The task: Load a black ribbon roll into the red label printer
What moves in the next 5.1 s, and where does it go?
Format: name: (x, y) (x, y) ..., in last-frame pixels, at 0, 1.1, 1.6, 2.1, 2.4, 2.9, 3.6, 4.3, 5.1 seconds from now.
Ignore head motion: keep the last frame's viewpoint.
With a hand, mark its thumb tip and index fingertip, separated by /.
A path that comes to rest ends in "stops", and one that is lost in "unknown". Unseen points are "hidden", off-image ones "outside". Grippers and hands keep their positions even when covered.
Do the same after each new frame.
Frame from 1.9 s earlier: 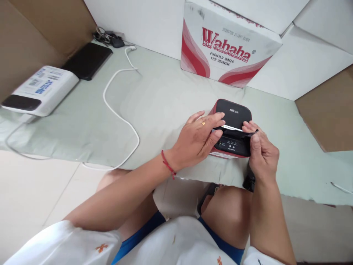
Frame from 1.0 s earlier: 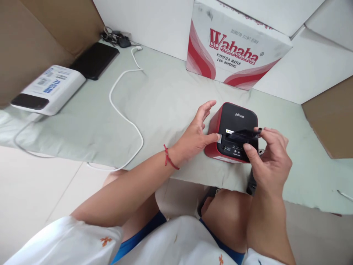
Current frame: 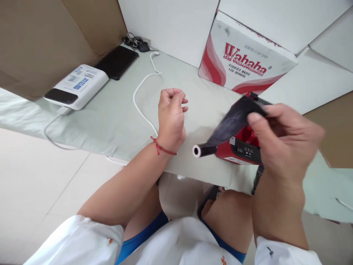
label printer's black and red lid: (257, 99) (257, 99) (257, 99) (257, 99) (257, 99) (253, 123) (253, 126) (261, 107) (261, 107)
black ribbon roll with crinkled tail: (208, 149) (207, 137) stops
black ribbon roll with smooth tail: (258, 177) (268, 168) (266, 149) (243, 139) (245, 147) (249, 152) (252, 150) stops
left hand: (179, 89)/(179, 94) (207, 111)/(208, 112) (213, 127)/(219, 122) (234, 153)/(245, 155) (247, 161)/(246, 165) (243, 166)/(250, 169) (240, 129)/(244, 130) (212, 125)/(212, 124) (229, 139)/(232, 108)
right hand: (253, 114)/(249, 116) (265, 162)/(266, 157) (268, 151)/(259, 140) (239, 135)/(234, 134) (279, 111)/(270, 109) (280, 135)/(265, 122) (266, 146)/(252, 138) (266, 157)/(257, 146) (277, 158)/(270, 147)

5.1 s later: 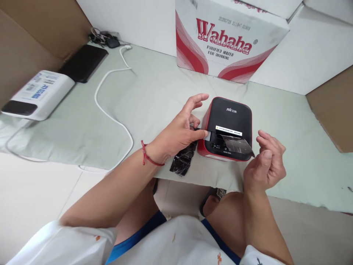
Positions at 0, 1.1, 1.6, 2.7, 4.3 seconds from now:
label printer's black and red lid: (231, 117) (231, 117) (231, 117) (231, 117) (243, 94)
black ribbon roll with crinkled tail: (186, 151) (191, 135) (192, 136) (221, 156) (227, 145)
black ribbon roll with smooth tail: (236, 144) (236, 144) (243, 121) hidden (228, 176)
left hand: (207, 134)/(209, 97) (187, 134)/(191, 129) (188, 132)/(183, 134) (234, 180)/(212, 157) (223, 159)/(225, 162)
right hand: (265, 151)/(256, 138) (245, 160)/(250, 140) (336, 99)/(318, 115) (225, 169)/(218, 149) (282, 97)/(272, 84)

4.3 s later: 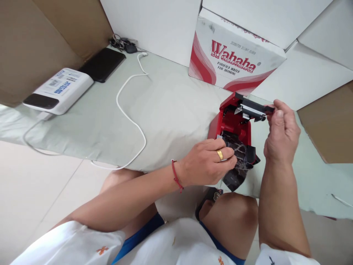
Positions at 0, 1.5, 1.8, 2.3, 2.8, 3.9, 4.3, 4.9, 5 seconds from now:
black ribbon roll with crinkled tail: (234, 149) (239, 144) (235, 136) (214, 136) (189, 136) (187, 142) stops
black ribbon roll with smooth tail: (234, 179) (234, 179) (234, 179) (234, 179) hidden (274, 168) (238, 135) (234, 146) (233, 146)
left hand: (233, 161)/(233, 163) (216, 139)/(214, 103) (218, 139)/(218, 112) (177, 91)/(171, 97) (174, 95)/(169, 98) (204, 124)/(207, 125) (217, 161)/(235, 156) (231, 165)/(237, 168) (230, 165)/(239, 169)
right hand: (281, 113)/(273, 101) (245, 150)/(254, 140) (248, 144)/(247, 141) unknown

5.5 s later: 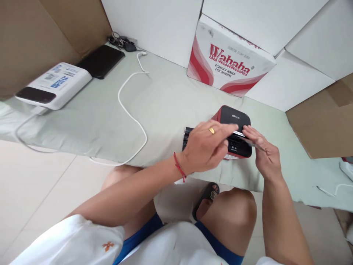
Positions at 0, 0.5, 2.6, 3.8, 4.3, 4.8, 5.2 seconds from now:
label printer's black and red lid: (235, 121) (235, 120) (244, 103) (244, 103) (244, 103) (235, 120) (237, 120)
black ribbon roll with crinkled tail: (188, 135) (188, 135) hidden (229, 130) (231, 133) (241, 140) (237, 138)
left hand: (225, 142)/(238, 132) (223, 129)/(228, 129) unknown
right hand: (257, 137)/(240, 133) (252, 142)/(237, 134) (275, 183)/(265, 168) (231, 130)/(224, 130) unknown

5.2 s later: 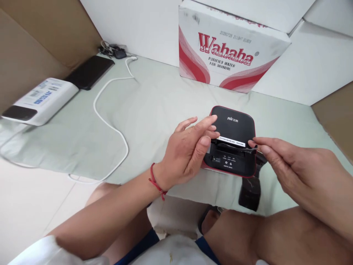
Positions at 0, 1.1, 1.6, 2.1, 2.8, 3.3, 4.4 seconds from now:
label printer's black and red lid: (232, 125) (245, 101) (245, 101) (245, 101) (245, 101) (245, 101) (243, 104)
black ribbon roll with crinkled tail: (234, 149) (227, 139) (207, 136) (181, 124) (180, 141) stops
black ribbon roll with smooth tail: (252, 184) (252, 184) (252, 184) (252, 184) (289, 170) (231, 140) (232, 153)
left hand: (208, 139)/(223, 119) (208, 145)/(205, 115) (214, 142)/(212, 121) (173, 124)/(177, 124) (179, 136)/(194, 138) (217, 175)/(240, 153) (219, 178)/(240, 181)
right hand: (259, 150)/(247, 142) (244, 138)/(233, 135) unknown

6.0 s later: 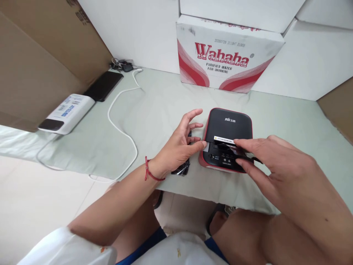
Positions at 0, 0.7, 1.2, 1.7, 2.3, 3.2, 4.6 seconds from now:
black ribbon roll with crinkled tail: (184, 158) (184, 158) (183, 141) (197, 157) (225, 139) (224, 146) (232, 145)
black ribbon roll with smooth tail: (232, 149) (243, 167) (251, 177) stops
left hand: (208, 144)/(203, 112) (184, 133)/(182, 124) (181, 139)/(179, 136) (207, 161)/(199, 145) (219, 147)/(220, 134) (226, 167)/(229, 168) (208, 138)/(215, 134)

